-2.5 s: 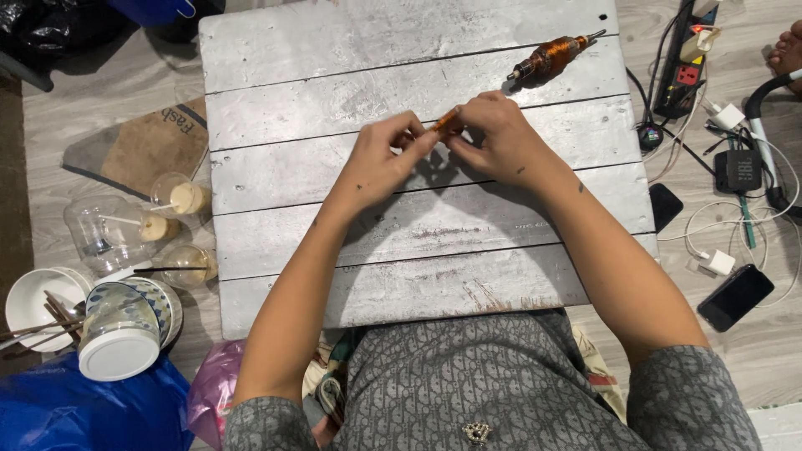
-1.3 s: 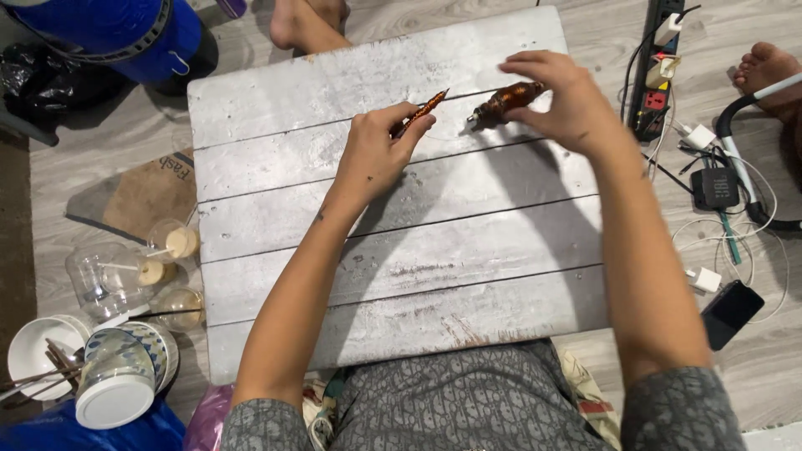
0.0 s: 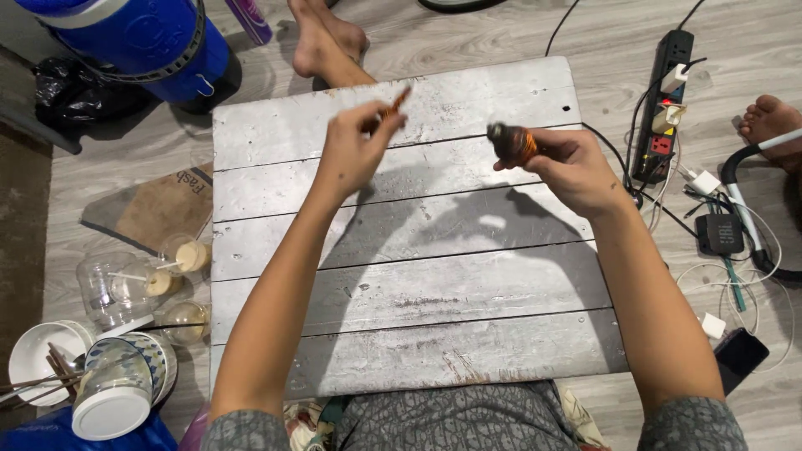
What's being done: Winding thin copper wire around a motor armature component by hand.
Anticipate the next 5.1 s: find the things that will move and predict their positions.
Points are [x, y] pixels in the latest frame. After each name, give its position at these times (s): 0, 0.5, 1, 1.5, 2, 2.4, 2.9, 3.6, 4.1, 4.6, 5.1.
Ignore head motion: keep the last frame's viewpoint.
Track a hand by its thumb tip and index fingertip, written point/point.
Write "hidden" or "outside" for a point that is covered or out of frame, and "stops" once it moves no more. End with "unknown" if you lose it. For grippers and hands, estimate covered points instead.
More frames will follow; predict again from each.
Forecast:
thin rod wound with copper wire: [386, 111] [371, 113] [219, 145] [36, 172] [27, 197] [223, 212] [358, 221] [365, 217] stops
copper-wound motor armature: [516, 144] [460, 174] [507, 182] [540, 161] [537, 141] [530, 138] [528, 148] stops
left hand: [400, 113]/[400, 118] [388, 127]/[391, 129] [238, 142]/[244, 143] [58, 156]/[80, 164] [31, 186]/[67, 205] [248, 209]/[253, 205] [368, 233]/[364, 221] [368, 230]/[361, 228] [365, 238]/[356, 239] [364, 235]/[355, 236] [364, 230]/[358, 231]
right hand: [521, 170]/[504, 140] [476, 191]/[475, 149] [516, 208]/[511, 165] [544, 180]/[544, 138] [537, 157]/[555, 126] [536, 157]/[547, 124] [376, 255]/[374, 232] [390, 251]/[389, 241] [386, 256]/[387, 245] [387, 258]/[391, 254] [392, 252]/[397, 245]

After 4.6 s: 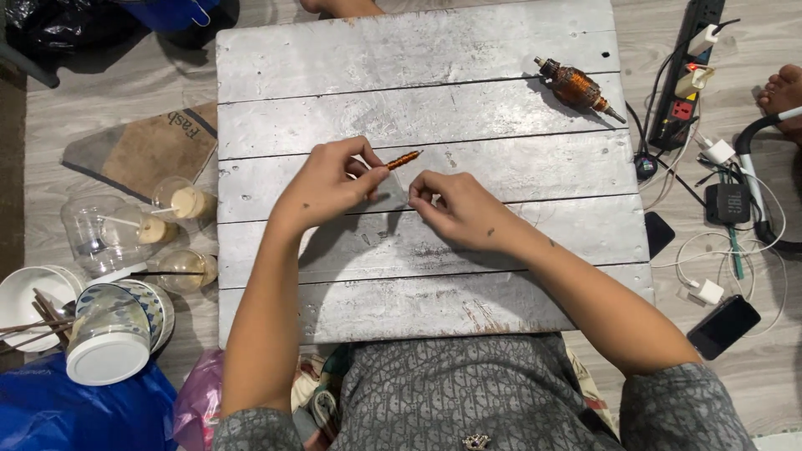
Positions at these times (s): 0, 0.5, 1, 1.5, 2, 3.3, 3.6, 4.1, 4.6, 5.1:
thin rod wound with copper wire: [388, 167] [391, 160] [401, 178] [409, 180] [412, 186] [399, 139] [391, 135] [390, 134] [345, 136] [314, 132]
left hand: [386, 178]/[376, 179] [388, 172]/[380, 173] [393, 178]/[385, 180] [395, 184]/[386, 183] [398, 184]/[389, 187] [408, 152]/[416, 146] [400, 145]/[411, 143] [399, 142]/[409, 143] [344, 109]/[361, 123] [300, 100]/[321, 111]
right hand: [412, 202]/[415, 200] [416, 197]/[421, 189] [419, 197]/[420, 190] [420, 194]/[422, 187] [424, 193]/[428, 188] [433, 182]/[434, 145] [446, 168]/[441, 110] [434, 160]/[438, 113] [445, 149]/[463, 73] [457, 143]/[452, 136]

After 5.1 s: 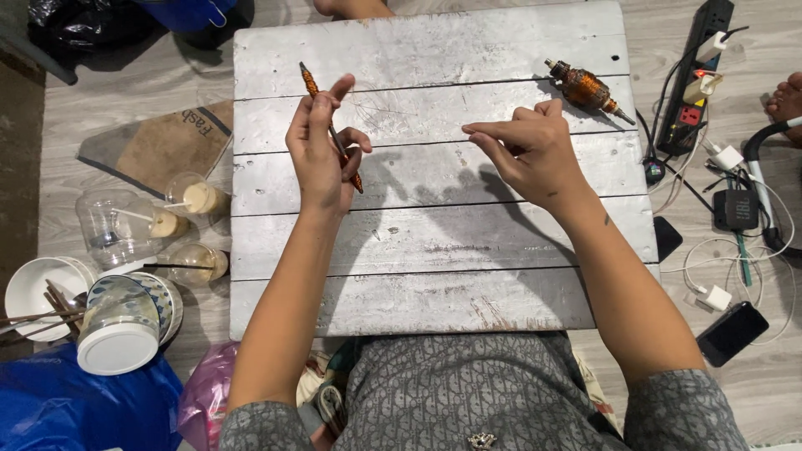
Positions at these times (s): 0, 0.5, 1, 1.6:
thin rod wound with copper wire: [331, 128] [343, 105] [365, 110] [373, 113]
left hand: [318, 96]/[338, 107] [352, 102]/[364, 112] [376, 108]/[385, 105] [381, 117]/[392, 123]
right hand: [471, 142]/[465, 135] [490, 129]/[480, 128] [446, 169]/[440, 151] [432, 177]/[437, 163]

